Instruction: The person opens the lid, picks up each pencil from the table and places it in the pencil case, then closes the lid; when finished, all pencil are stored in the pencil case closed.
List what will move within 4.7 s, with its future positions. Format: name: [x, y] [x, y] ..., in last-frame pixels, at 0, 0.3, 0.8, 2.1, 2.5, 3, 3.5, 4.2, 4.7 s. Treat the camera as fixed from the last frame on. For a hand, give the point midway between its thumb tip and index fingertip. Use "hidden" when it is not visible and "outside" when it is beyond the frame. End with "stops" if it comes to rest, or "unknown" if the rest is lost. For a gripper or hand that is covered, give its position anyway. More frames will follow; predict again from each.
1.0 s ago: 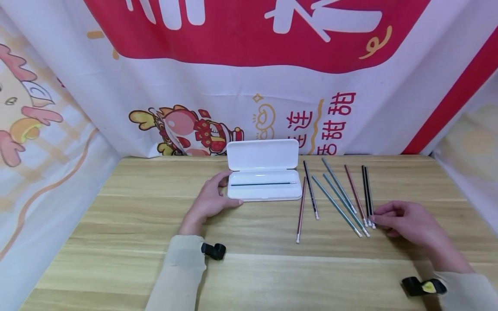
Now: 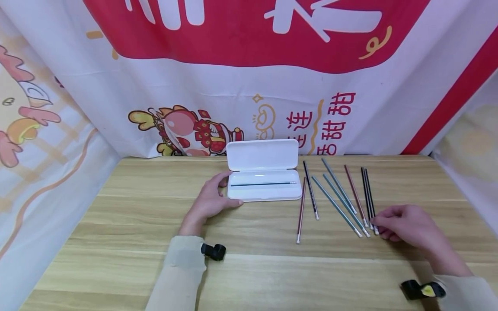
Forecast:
dark striped pencil: [371, 200] [372, 197] [375, 183] [338, 182] [308, 177] [284, 173] [266, 175] [263, 181] [262, 183]
right hand: [369, 219] [371, 215] [375, 205] [352, 202] [330, 193] [306, 184] [289, 180] [283, 179] [281, 180]

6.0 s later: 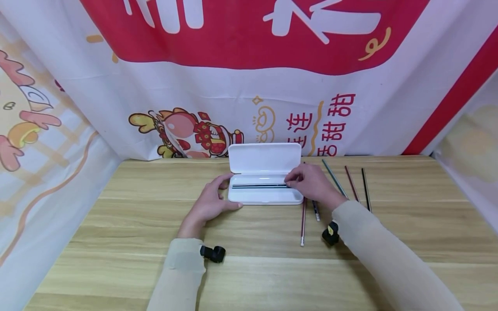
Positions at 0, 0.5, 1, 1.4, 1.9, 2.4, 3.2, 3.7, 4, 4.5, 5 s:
right hand: [282, 182] [284, 174] [296, 172] [313, 182] [346, 199] [366, 212] [366, 215] [366, 215] [367, 216] [368, 215] [370, 206]

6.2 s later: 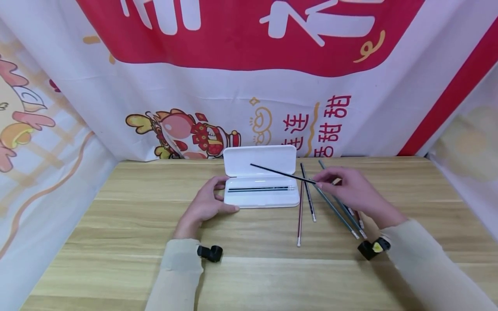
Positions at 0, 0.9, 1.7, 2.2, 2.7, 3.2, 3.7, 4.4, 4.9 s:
black pencil: [284, 174] [260, 183] stops
right hand: [312, 182] [283, 180] [280, 180] [279, 180] [282, 177] [290, 171] [305, 182] [342, 201] [353, 212]

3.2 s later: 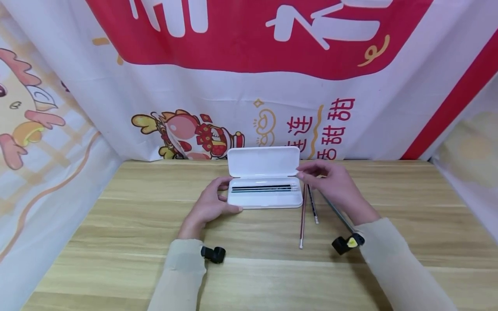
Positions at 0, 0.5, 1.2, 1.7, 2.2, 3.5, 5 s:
red pencil: [348, 184] [348, 184] [348, 184] [348, 184] [354, 199] [356, 201] [357, 188]
right hand: [293, 173] [308, 184] [345, 203] [356, 214] [356, 217] [363, 223] [364, 212]

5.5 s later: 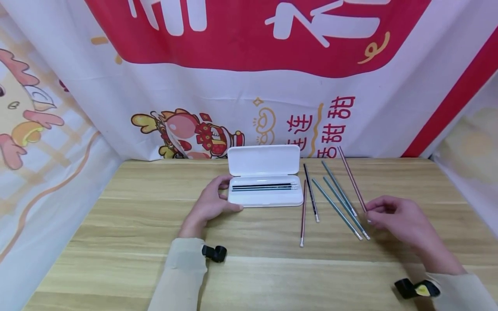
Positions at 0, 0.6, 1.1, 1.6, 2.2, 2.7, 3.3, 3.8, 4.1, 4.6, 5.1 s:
red pencil: [354, 184] [321, 177] [287, 174] [272, 175] [265, 178] stops
right hand: [361, 211] [338, 199] [313, 187] [297, 183] [289, 179] [290, 178] [291, 176] [290, 176] [292, 173] [308, 169] [339, 194]

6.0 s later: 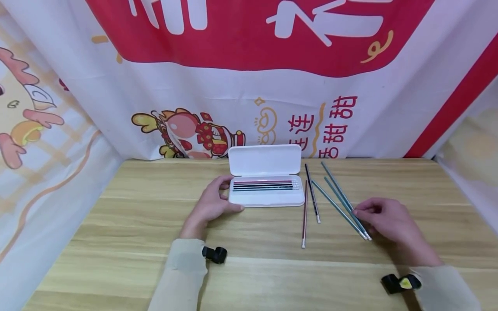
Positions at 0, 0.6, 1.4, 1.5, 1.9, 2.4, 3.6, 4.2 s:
teal pencil: [338, 188] [344, 178] [268, 186] [264, 188] stops
right hand: [351, 210] [358, 200] [298, 182] [294, 183] [291, 184] [320, 175] [355, 216] [356, 224]

